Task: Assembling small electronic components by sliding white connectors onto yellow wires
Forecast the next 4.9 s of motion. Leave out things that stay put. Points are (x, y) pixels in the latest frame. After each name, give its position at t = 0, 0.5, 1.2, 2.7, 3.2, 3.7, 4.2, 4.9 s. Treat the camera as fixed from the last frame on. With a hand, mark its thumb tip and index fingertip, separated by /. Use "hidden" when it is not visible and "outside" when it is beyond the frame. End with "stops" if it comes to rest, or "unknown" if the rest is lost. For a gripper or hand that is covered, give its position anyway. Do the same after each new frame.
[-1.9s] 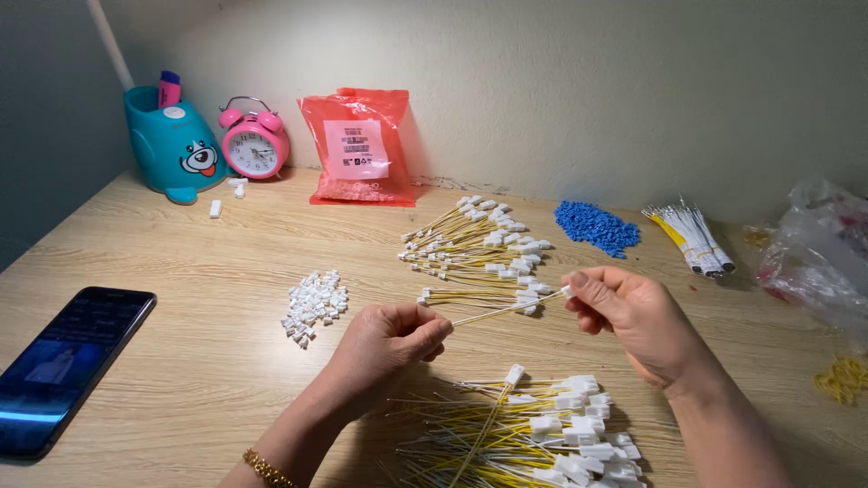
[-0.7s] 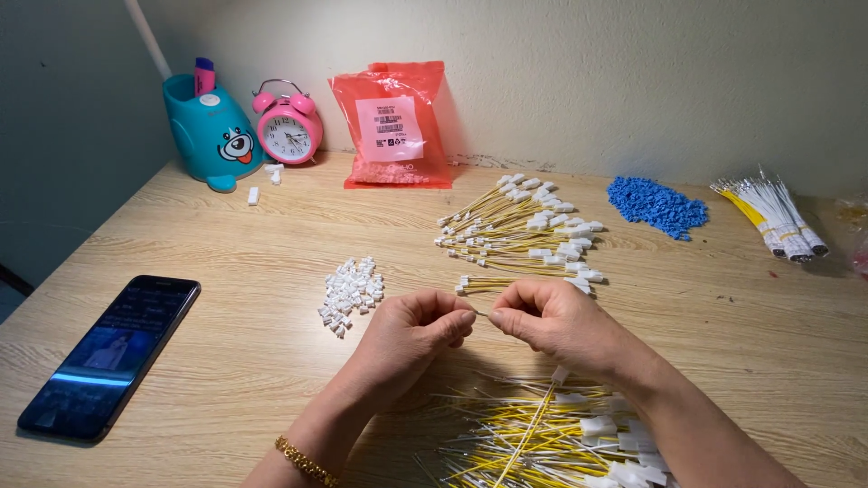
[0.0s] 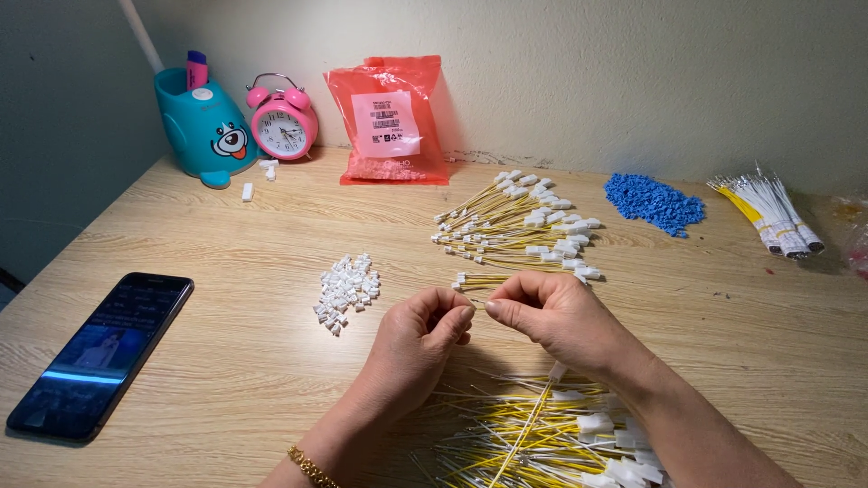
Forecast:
right hand: (488, 309)/(489, 312) (490, 314)/(496, 328) (488, 313)/(483, 315) (491, 310)/(487, 315) stops

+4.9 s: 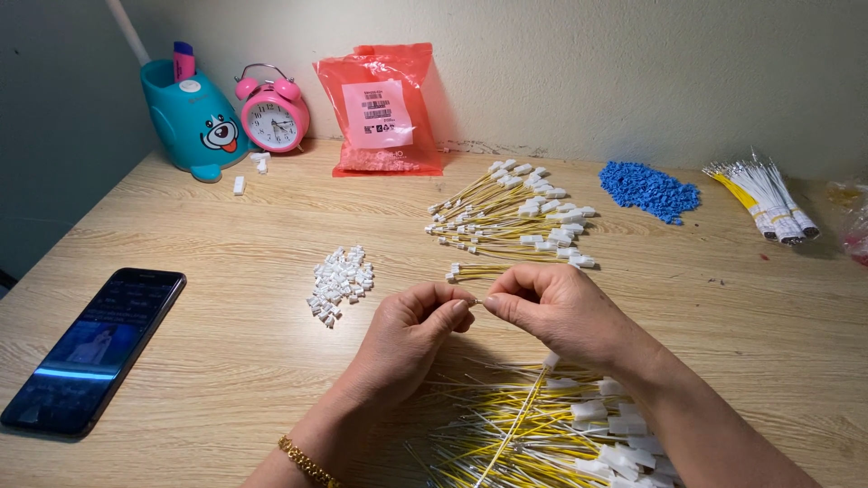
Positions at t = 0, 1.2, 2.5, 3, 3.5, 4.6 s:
left hand: (470, 303)/(475, 298) (353, 297)/(348, 299) (376, 327)/(376, 305) (378, 311)/(389, 294) (405, 314)/(396, 316) (462, 304)/(474, 309)
right hand: (488, 304)/(485, 309) (497, 300)/(501, 314) (500, 304)/(496, 310) (500, 301)/(495, 309) (500, 304)/(496, 312) (486, 310)/(492, 326)

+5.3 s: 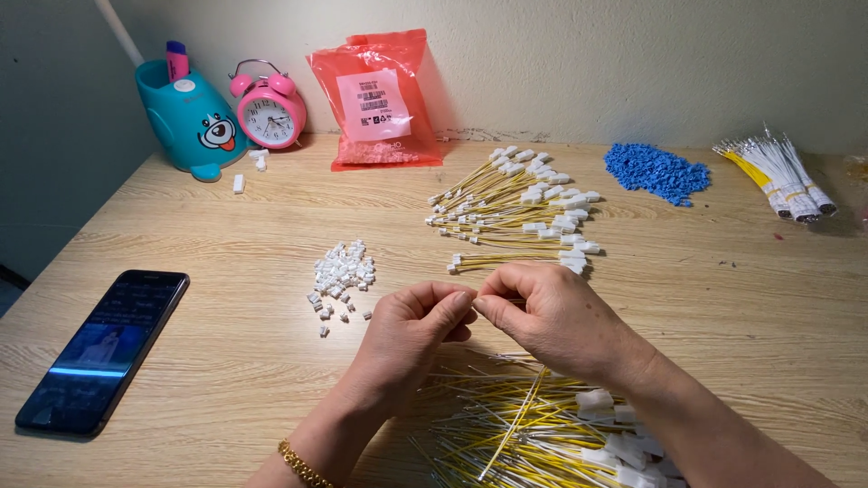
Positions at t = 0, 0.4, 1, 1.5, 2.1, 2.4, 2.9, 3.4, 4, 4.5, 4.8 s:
yellow-white wire with white plug: (475, 301) (513, 265) (516, 272) stops
yellow-white wire with white plug: (515, 418) (515, 418) (515, 368) (512, 348) (509, 318) (464, 321) (484, 306) (475, 311) (479, 307) (480, 311) (482, 313)
small white connector: (472, 300) (478, 264) (474, 272) stops
left hand: (468, 297)/(475, 304) (455, 282)/(457, 263) (473, 305)/(481, 285) (514, 349)/(515, 359) (463, 316)/(462, 331) (467, 319)/(468, 324) (453, 290)/(457, 283) (473, 309)/(472, 302) (476, 312)/(475, 300) (471, 312)/(469, 320) (475, 315)/(478, 321)
right hand: (478, 302)/(480, 316) (512, 274)/(493, 268) (565, 340)/(559, 330) (517, 349)/(506, 337) (562, 313)/(556, 290) (468, 324)/(456, 323) (498, 307)/(496, 322) (482, 310)/(475, 312) (492, 308)/(486, 312) (489, 310)/(492, 325) (487, 316)/(489, 326)

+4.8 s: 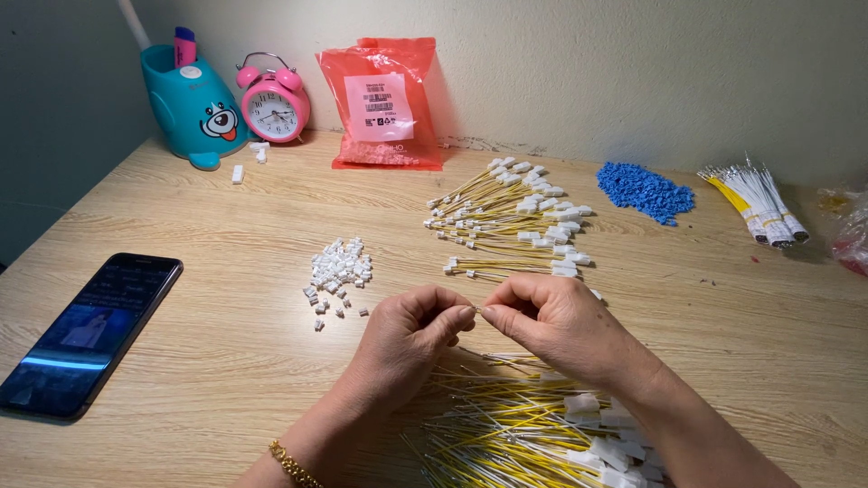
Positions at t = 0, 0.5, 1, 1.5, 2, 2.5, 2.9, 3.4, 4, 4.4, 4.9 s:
left hand: (470, 315)/(473, 320) (462, 305)/(465, 317) (458, 300)/(466, 303) (458, 303)/(454, 315) (378, 313)/(380, 303) (430, 317)/(431, 313) (460, 312)/(461, 305) (457, 314)/(465, 309) (468, 316)/(464, 289) stops

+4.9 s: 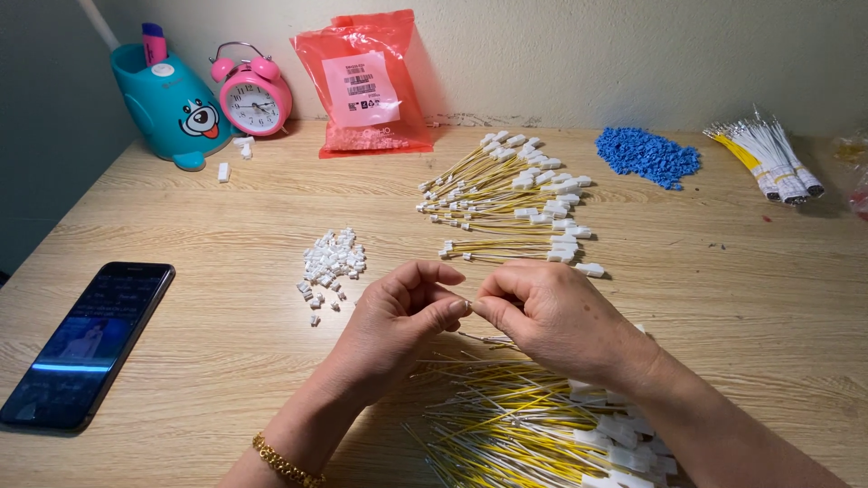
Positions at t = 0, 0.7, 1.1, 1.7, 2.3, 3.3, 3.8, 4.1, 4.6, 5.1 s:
yellow-white wire with white plug: (473, 306) (472, 298) (476, 298) (481, 315) (481, 315) (481, 315) (481, 315) (481, 315) (492, 253) (493, 239)
yellow-white wire with white plug: hidden hidden hidden (520, 383) (519, 338) (504, 298) (496, 311) (492, 294) (481, 273) (462, 293)
small white connector: (468, 305) (465, 298) (467, 297) (422, 302) (422, 302) (422, 302) (422, 302) (422, 302) (435, 256) (431, 239)
left hand: (470, 303)/(462, 278) (466, 298)/(455, 272) (466, 293)/(455, 267) (445, 293)/(455, 271) (527, 351)/(533, 351) (443, 295)/(434, 317) (438, 319)/(443, 324) (430, 292)/(433, 297) (426, 282)/(428, 285) (450, 296)/(447, 312)
right hand: (476, 300)/(489, 319) (480, 297)/(481, 313) (479, 291)/(475, 300) (573, 399)/(566, 376) (535, 348)/(527, 329) (540, 313)/(537, 285) (557, 305)/(553, 313) (568, 306)/(566, 301) (546, 255)/(547, 257) (468, 294)/(464, 297)

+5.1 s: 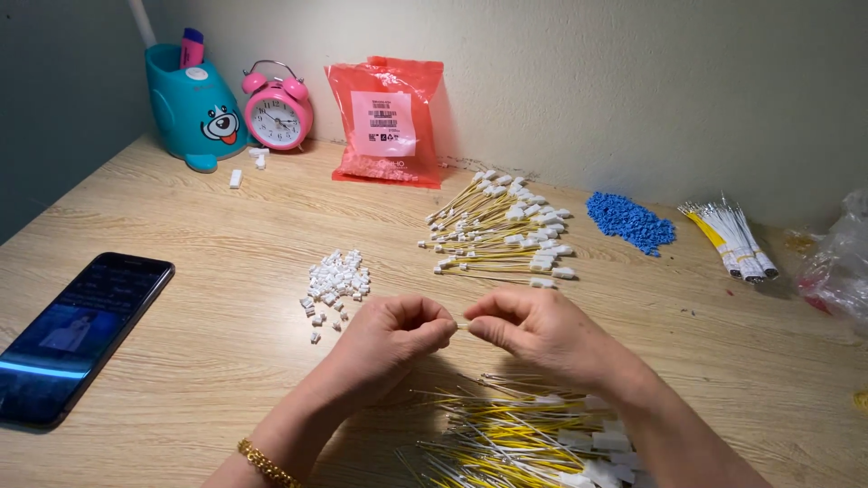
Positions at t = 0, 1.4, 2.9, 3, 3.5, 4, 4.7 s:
yellow-white wire with white plug: (464, 325) (464, 326) (464, 326) (462, 324) (471, 321) (477, 319) (482, 323)
left hand: (451, 326)/(448, 342) (446, 323)/(448, 335) (450, 326)/(453, 334) (452, 324)/(453, 334) (360, 271)/(367, 261) (332, 344)/(332, 325) (459, 310)/(455, 309)
right hand: (470, 327)/(464, 329) (469, 329)/(469, 338) (468, 328)/(470, 339) (468, 328)/(467, 336) (481, 325)/(477, 330) (488, 323)/(481, 324) (492, 330)/(488, 334)

